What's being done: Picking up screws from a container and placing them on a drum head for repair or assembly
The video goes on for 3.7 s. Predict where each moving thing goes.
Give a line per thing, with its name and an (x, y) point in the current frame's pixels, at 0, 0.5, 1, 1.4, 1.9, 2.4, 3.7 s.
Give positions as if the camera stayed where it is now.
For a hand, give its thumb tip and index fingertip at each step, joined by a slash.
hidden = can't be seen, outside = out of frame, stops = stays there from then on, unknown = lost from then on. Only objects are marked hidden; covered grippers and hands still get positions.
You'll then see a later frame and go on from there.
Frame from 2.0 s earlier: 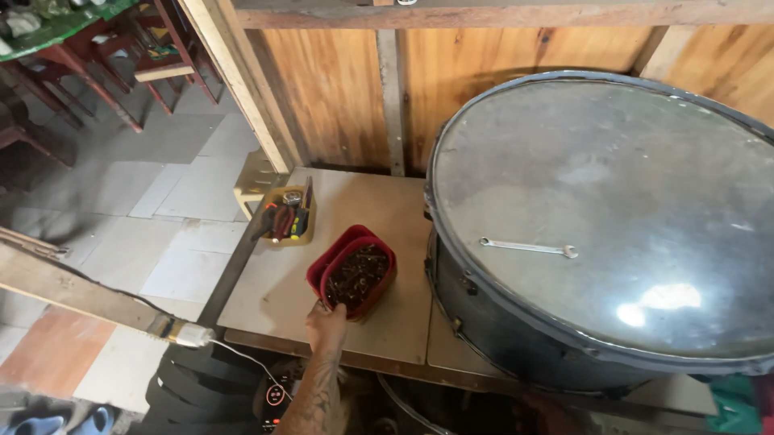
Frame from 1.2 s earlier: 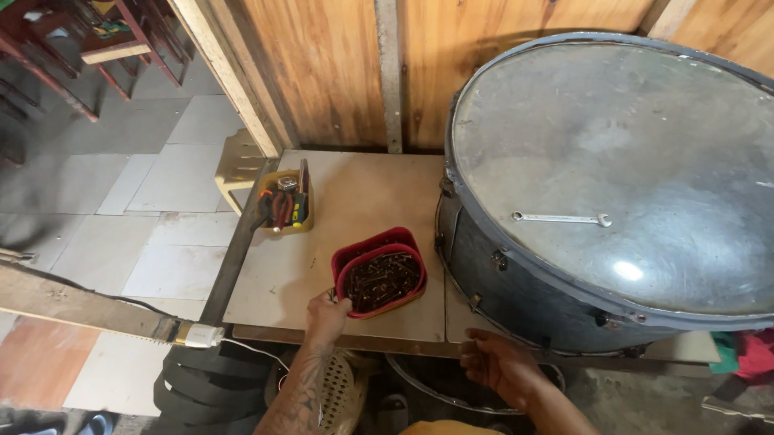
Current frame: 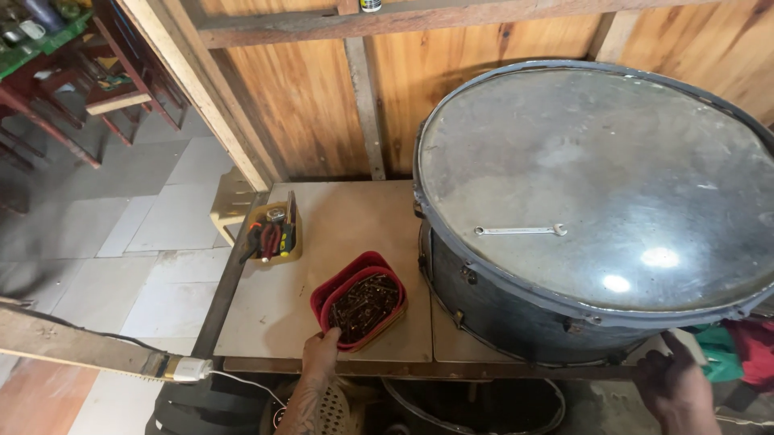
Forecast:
left hand: (338, 330)/(338, 345) (337, 325)/(339, 345) (338, 325)/(332, 350) (339, 325)/(333, 348) (316, 314)/(315, 330) (363, 341)/(357, 365) (358, 286)/(368, 296)
right hand: (660, 336)/(671, 345) (605, 362)/(618, 374) (574, 365)/(566, 382) (544, 371)/(541, 373) (528, 380)/(526, 382) (487, 371)/(477, 363) (482, 359)/(466, 362)

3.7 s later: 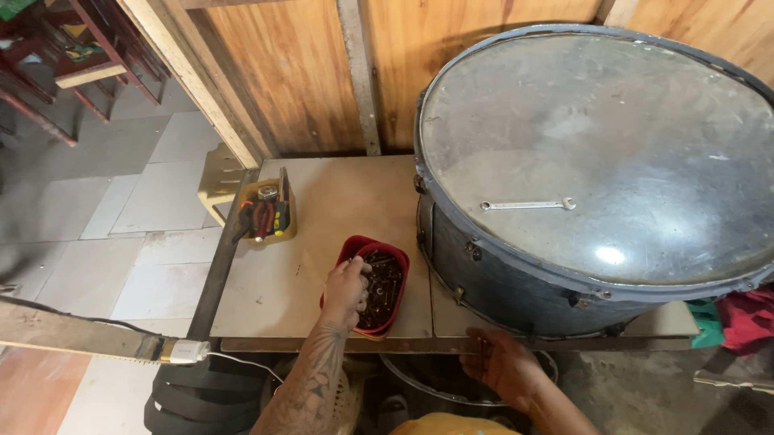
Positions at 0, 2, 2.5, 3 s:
oval red tub of screws: (379, 288) (376, 284) (371, 286) (343, 267)
left hand: (358, 260)/(368, 270) (353, 300)/(326, 306) (335, 293)/(332, 296) (305, 279)/(303, 303)

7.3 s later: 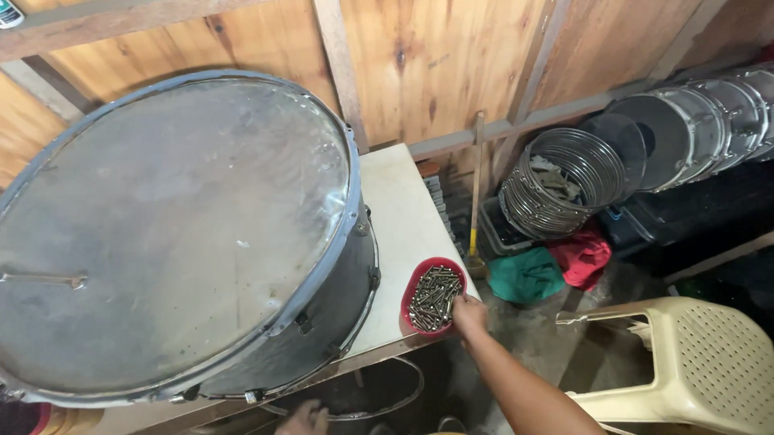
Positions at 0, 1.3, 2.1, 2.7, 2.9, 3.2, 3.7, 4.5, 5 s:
oval red tub of screws: (433, 297) (477, 269) (469, 289) stops
bunch of long metal screws: hidden (485, 281) (499, 289) (505, 295) (505, 295) (498, 294) (484, 291) (483, 308) (495, 312)
left hand: (337, 404)/(327, 393) (441, 301)/(436, 296) (424, 336)/(427, 326) (431, 300)/(431, 300) (430, 304)/(432, 302) (432, 303)/(428, 297) (452, 304)/(450, 300) (478, 302)/(470, 305) (460, 321)/(457, 329)
right hand: (453, 297)/(453, 301) (490, 266)/(471, 266) (500, 276)/(481, 273) (506, 282)/(484, 280) (507, 282)/(486, 280) (499, 281)/(480, 279) (484, 272)/(463, 278) (473, 293)/(458, 286) (480, 304)/(465, 299)

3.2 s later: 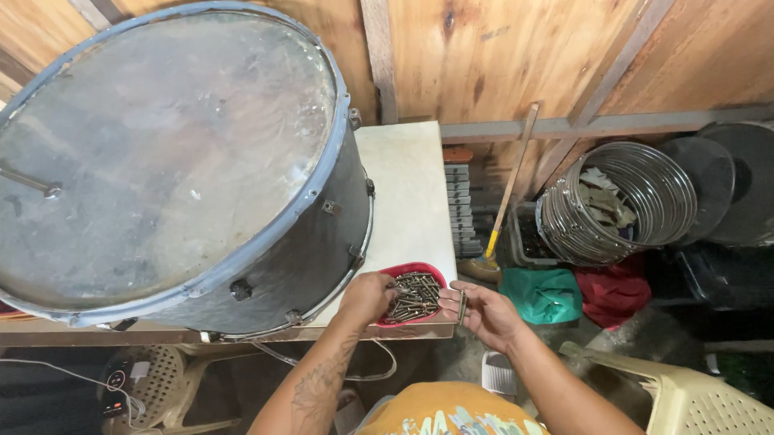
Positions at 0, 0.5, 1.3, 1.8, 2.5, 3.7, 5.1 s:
bunch of long metal screws: (461, 306) (448, 298) (440, 315) (453, 323) (471, 334) hidden hidden
left hand: (392, 294)/(393, 287) (408, 301)/(410, 297) (433, 308)/(427, 309) (410, 321)/(405, 328) (210, 204)/(198, 202) (442, 323)/(444, 316) (389, 291)/(389, 289)
right hand: (465, 293)/(449, 284) (453, 279)/(433, 278) (433, 297)/(424, 285) (440, 309)/(428, 300) (463, 313)/(453, 306) (436, 303)/(426, 292) (436, 292)/(431, 286)

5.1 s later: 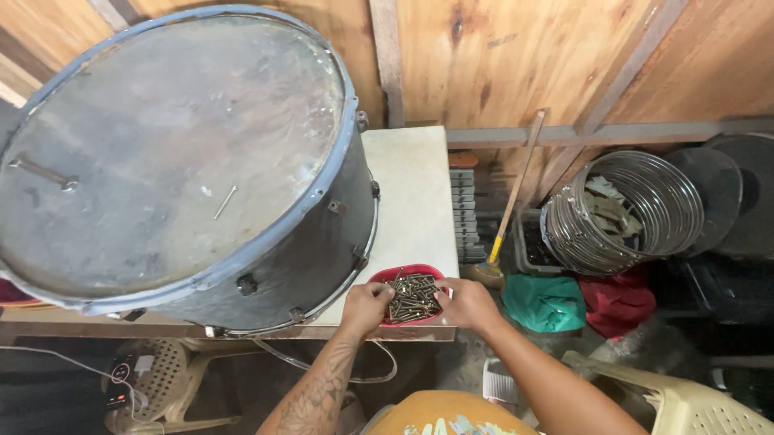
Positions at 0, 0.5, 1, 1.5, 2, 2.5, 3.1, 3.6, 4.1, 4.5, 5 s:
long silver screw: hidden hidden hidden hidden hidden hidden hidden hidden hidden (243, 225) (245, 208)
left hand: (393, 291)/(393, 289) (388, 291)/(385, 287) (412, 297)/(413, 299) (417, 298)/(423, 306) (422, 311)/(417, 308) (394, 300)/(397, 296) (407, 283)/(411, 283) (401, 285)/(399, 281) (388, 286)/(389, 275) (264, 230)/(258, 205) (202, 188)/(198, 169)
right hand: (440, 294)/(435, 287) (429, 283)/(428, 275) (428, 277)/(426, 272) (445, 265)/(425, 269) (435, 273)/(420, 273) (469, 289)/(474, 300) (484, 333)/(484, 339) (435, 292)/(434, 290) (439, 291)/(440, 288) (441, 291)/(436, 298) (436, 283)/(436, 280)

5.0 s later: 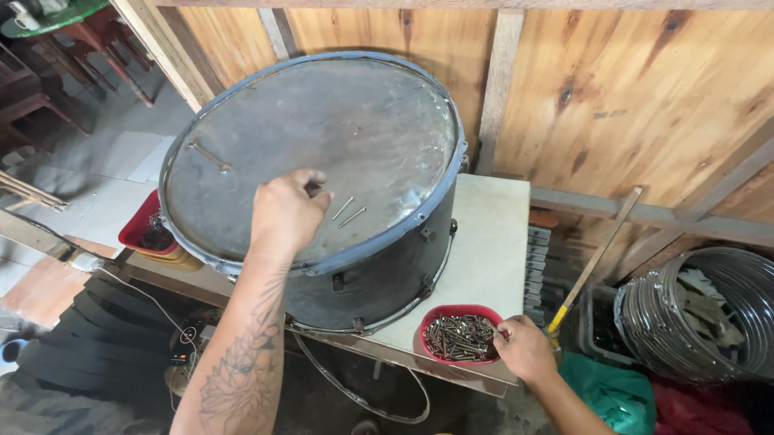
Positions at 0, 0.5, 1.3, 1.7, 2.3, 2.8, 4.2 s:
bunch of long metal screws: hidden (550, 343) (551, 389) (551, 414) (529, 412) (553, 421) (541, 419)
long silver screw: hidden hidden hidden (427, 308) (348, 221) stops
left hand: (329, 196)/(327, 181) (455, 313)/(454, 308) (490, 335)/(489, 323) (440, 304)/(439, 296) (364, 277)/(372, 279) (466, 340)/(465, 337) (463, 330)/(462, 329)
right hand: (498, 336)/(498, 333) (527, 336)/(526, 338) (557, 362)/(561, 365) (534, 390)/(526, 388) (520, 375)/(512, 393) (553, 371)/(547, 411) (536, 383)/(530, 383)

